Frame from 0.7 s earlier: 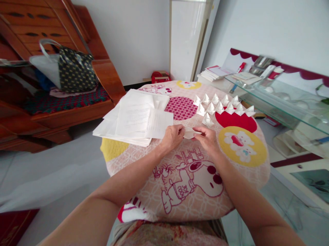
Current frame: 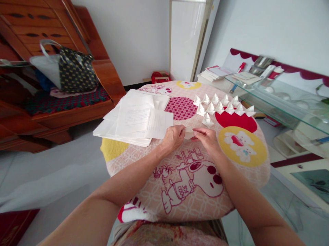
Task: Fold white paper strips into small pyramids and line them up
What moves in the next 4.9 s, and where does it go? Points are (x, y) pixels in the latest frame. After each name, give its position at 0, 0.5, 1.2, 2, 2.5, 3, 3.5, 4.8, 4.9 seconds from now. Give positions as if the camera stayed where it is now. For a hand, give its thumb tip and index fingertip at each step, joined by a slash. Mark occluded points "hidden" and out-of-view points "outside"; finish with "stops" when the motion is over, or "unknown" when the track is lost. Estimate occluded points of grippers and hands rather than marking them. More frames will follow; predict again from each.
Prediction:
white folded paper pyramid: (189, 134) (189, 134) (191, 136) (188, 135) (191, 130) (221, 118) (217, 119) stops
left hand: (183, 131)/(184, 137) (183, 131)/(183, 137) (184, 131)/(182, 138) (182, 122)/(180, 129) (176, 120)/(178, 123) (176, 122)/(179, 123) (177, 122)/(179, 123) (163, 139)/(174, 131) (164, 136)/(173, 131)
right hand: (192, 132)/(192, 130) (192, 132)/(189, 132) (198, 135)/(204, 141) (200, 129)/(199, 133) (201, 134)/(199, 135) (225, 124)/(222, 126) (221, 125)/(218, 127) (199, 131)/(195, 133) (199, 131)/(196, 133)

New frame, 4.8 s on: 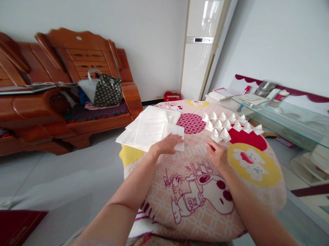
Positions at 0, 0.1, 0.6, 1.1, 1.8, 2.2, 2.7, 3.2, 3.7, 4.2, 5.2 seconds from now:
small white paper sheet: (174, 136) (175, 135) (183, 130) (190, 133) (200, 137) (198, 140) (197, 145) (196, 148) stops
left hand: (174, 150)/(184, 143) (175, 148)/(183, 143) (182, 128)/(181, 129) (189, 133)/(187, 129) (188, 137)/(190, 126) (187, 143)/(188, 141) (189, 146)/(182, 151) (187, 147)/(182, 150) (185, 149)/(182, 150) (182, 146)/(182, 151) (182, 144)/(181, 148)
right hand: (208, 144)/(204, 146) (208, 144)/(205, 146) (204, 145)/(203, 144) (201, 147)/(198, 138) (211, 142)/(208, 139) (208, 145)/(205, 146) (207, 146)/(212, 155) (206, 148)/(208, 154) (206, 149)/(206, 154) (206, 148)/(206, 152) (204, 147)/(202, 147)

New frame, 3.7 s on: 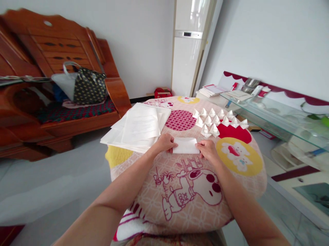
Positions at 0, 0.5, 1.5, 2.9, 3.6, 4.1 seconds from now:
left hand: (175, 146)/(173, 148) (173, 144)/(173, 149) (173, 141)/(172, 145) (172, 140)/(176, 137) (182, 149)/(187, 145) (182, 150)/(187, 144)
right hand: (197, 145)/(196, 150) (197, 144)/(196, 148) (195, 143)/(192, 143) (195, 143)/(192, 144) (194, 142)/(193, 145) (198, 140)/(196, 143)

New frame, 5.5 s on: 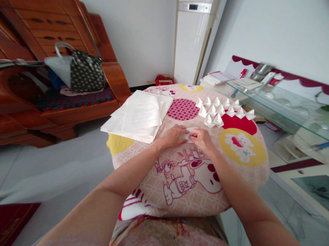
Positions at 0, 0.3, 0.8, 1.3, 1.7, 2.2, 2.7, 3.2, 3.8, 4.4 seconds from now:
small white paper sheet: (188, 135) (187, 134) (186, 135) (186, 134) (186, 134) (186, 133) (183, 144) (184, 138) stops
left hand: (185, 140)/(189, 134) (183, 141)/(188, 133) (172, 141)/(187, 134) (177, 133)/(184, 133) (176, 131)/(184, 132) (177, 129)/(184, 130) (180, 135)/(184, 136) (184, 137)/(182, 141) (178, 135)/(180, 129) (177, 136)/(178, 129)
right hand: (192, 137)/(190, 139) (189, 140)/(188, 141) (190, 141)/(188, 141) (184, 142)/(185, 142) (184, 143)/(182, 144) (184, 141)/(183, 142) (193, 144)/(189, 146) (190, 142)/(193, 145) (190, 136)/(190, 128) (191, 137)/(188, 138)

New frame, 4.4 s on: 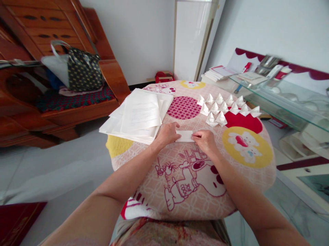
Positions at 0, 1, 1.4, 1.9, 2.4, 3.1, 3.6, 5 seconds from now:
left hand: (178, 136)/(179, 128) (178, 135)/(178, 126) (178, 135)/(176, 124) (183, 137)/(191, 138) (185, 141)/(191, 138) (184, 141)/(191, 137) (183, 140)/(191, 135) (184, 138)/(189, 129)

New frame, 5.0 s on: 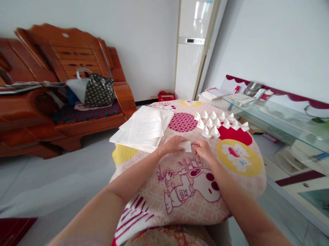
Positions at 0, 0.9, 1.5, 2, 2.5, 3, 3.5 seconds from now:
small white paper sheet: (186, 146) (180, 148) (178, 149) (176, 150) (187, 135) (184, 141) (184, 142)
left hand: (183, 149)/(187, 141) (179, 142)/(185, 139) (182, 144)/(186, 140) (184, 140)/(185, 141) (183, 138)/(184, 140) (174, 143)/(180, 145) (175, 142)/(180, 144)
right hand: (194, 147)/(190, 147) (187, 146)/(188, 147) (188, 145)/(186, 146) (183, 145)/(186, 149) (192, 136)/(192, 141) (191, 138)/(192, 137) (194, 146)/(189, 142)

